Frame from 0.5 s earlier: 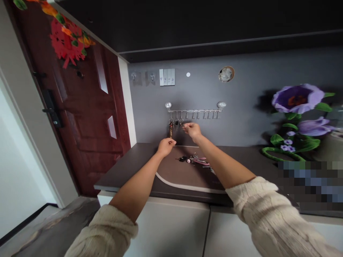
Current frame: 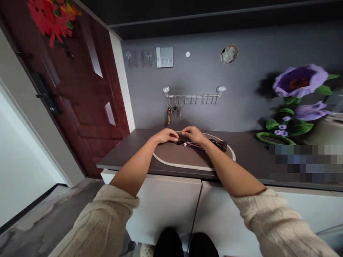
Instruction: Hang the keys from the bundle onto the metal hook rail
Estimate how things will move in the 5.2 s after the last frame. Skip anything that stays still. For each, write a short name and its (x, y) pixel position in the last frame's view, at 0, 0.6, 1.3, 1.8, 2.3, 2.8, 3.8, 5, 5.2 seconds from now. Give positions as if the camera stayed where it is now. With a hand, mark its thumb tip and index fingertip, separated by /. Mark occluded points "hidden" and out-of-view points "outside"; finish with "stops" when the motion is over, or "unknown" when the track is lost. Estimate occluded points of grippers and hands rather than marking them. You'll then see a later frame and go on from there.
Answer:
black-headed key: (181, 141) (180, 140) (178, 135) (179, 133) (181, 130) (186, 117) (186, 110) stops
left hand: (178, 140)/(180, 139) (179, 139)/(179, 140) (179, 130)/(178, 131) (180, 128)/(179, 128) (180, 126)/(180, 126) (178, 127)/(179, 128) (178, 128)/(179, 129) (192, 135)/(188, 139) (192, 139)/(188, 142)
right hand: (182, 133)/(182, 134) (183, 138)/(181, 139) (181, 133)/(180, 134) (181, 130)/(180, 131) (183, 127)/(182, 129) (188, 113)/(187, 114) (188, 104)/(187, 104) (193, 132)/(192, 130) (192, 136)/(190, 135)

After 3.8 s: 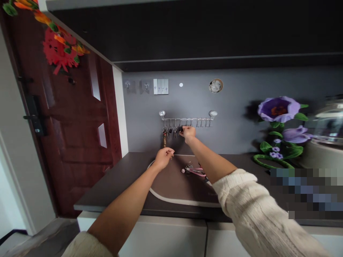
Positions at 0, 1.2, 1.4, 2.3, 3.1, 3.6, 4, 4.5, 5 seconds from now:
keys with pink loop strap: (193, 171) (193, 171) (193, 171) (183, 167) (184, 165) (185, 160) (187, 154) (187, 135) (186, 136)
left hand: (173, 152)/(175, 153) (189, 160)/(184, 164) (189, 164)/(185, 167) (182, 154)/(181, 155) (182, 151)/(182, 151) (183, 151)/(183, 151) (182, 154)/(183, 155) (179, 153)/(180, 155) (178, 153)/(179, 155)
right hand: (183, 127)/(182, 127) (190, 156)/(188, 154) (189, 161)/(187, 159) (187, 161)/(185, 161) (186, 154)/(186, 154) (189, 149)/(190, 151) (191, 143)/(191, 145) (192, 128)/(191, 129) (190, 129)/(189, 130)

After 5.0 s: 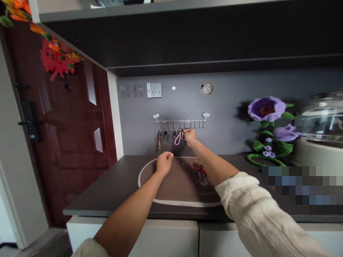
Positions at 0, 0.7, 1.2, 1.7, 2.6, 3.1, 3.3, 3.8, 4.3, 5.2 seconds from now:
silver key on ring: (185, 166) (185, 166) (185, 166) (185, 166) (182, 160) (183, 159) (182, 159) (185, 155) (190, 142) (186, 134)
left hand: (172, 154)/(174, 156) (177, 159)/(177, 160) (182, 162)/(181, 162) (185, 166)/(185, 166) (181, 155)/(181, 155) (182, 153)/(181, 152) (182, 153)/(181, 152) (182, 153)/(182, 152) (182, 157)/(182, 158) (181, 156)/(182, 159)
right hand: (183, 130)/(183, 131) (185, 138)/(185, 135) (188, 152)/(186, 149) (188, 162)/(184, 162) (184, 158)/(183, 159) (183, 155)/(184, 155) (184, 154)/(184, 155) (187, 150)/(188, 151) (191, 138)/(191, 139) (188, 130)/(186, 129)

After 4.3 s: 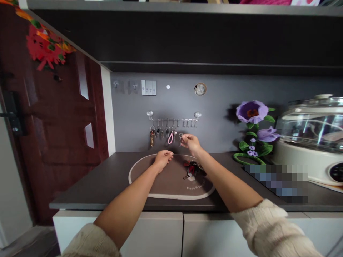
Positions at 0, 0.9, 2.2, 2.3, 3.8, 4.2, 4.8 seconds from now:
silver key on ring: (181, 140) (178, 132) stops
keys with red tag: (190, 170) (190, 170) (190, 170) (190, 170) (192, 169) (193, 164) (192, 155)
left hand: (173, 153)/(173, 155) (172, 153)/(173, 156) (175, 158)/(175, 158) (175, 158)/(175, 158) (182, 160)/(182, 158) (185, 156)/(184, 154) (189, 160)/(190, 161)
right hand: (182, 136)/(182, 137) (180, 128)/(179, 128) (185, 146)/(185, 146) (185, 150)/(186, 149) (190, 163)/(189, 163) (189, 155)/(189, 156) (192, 146)/(192, 146)

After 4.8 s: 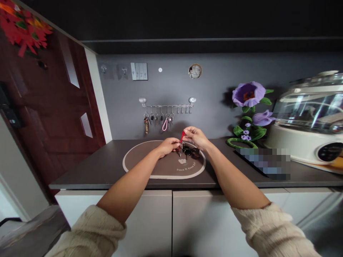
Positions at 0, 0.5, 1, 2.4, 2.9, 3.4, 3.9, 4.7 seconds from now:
keys with red tag: (182, 138) (183, 135) (178, 136) (179, 132) (178, 121) stops
left hand: (182, 145)/(183, 146) (180, 139)/(179, 139) (175, 133)/(175, 133) (173, 134)/(174, 133) (173, 136)/(174, 137) (172, 136)/(173, 137) (172, 136)/(173, 138) (175, 139)/(175, 140)
right hand: (185, 131)/(185, 131) (188, 127)/(188, 129) (181, 135)/(181, 132) (180, 124)/(181, 126) (180, 116)/(179, 116) (181, 114)/(180, 113) (180, 116)/(179, 117) (182, 124)/(182, 124)

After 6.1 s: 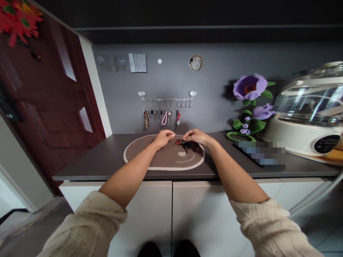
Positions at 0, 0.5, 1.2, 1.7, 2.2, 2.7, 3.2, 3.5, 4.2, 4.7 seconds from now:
black keys with brown fob: (190, 146) (184, 141) (185, 135) (185, 122) (184, 120) stops
right hand: (183, 139)/(184, 139) (184, 133)/(184, 133) (187, 123)/(188, 123) (187, 109)/(188, 112) unknown

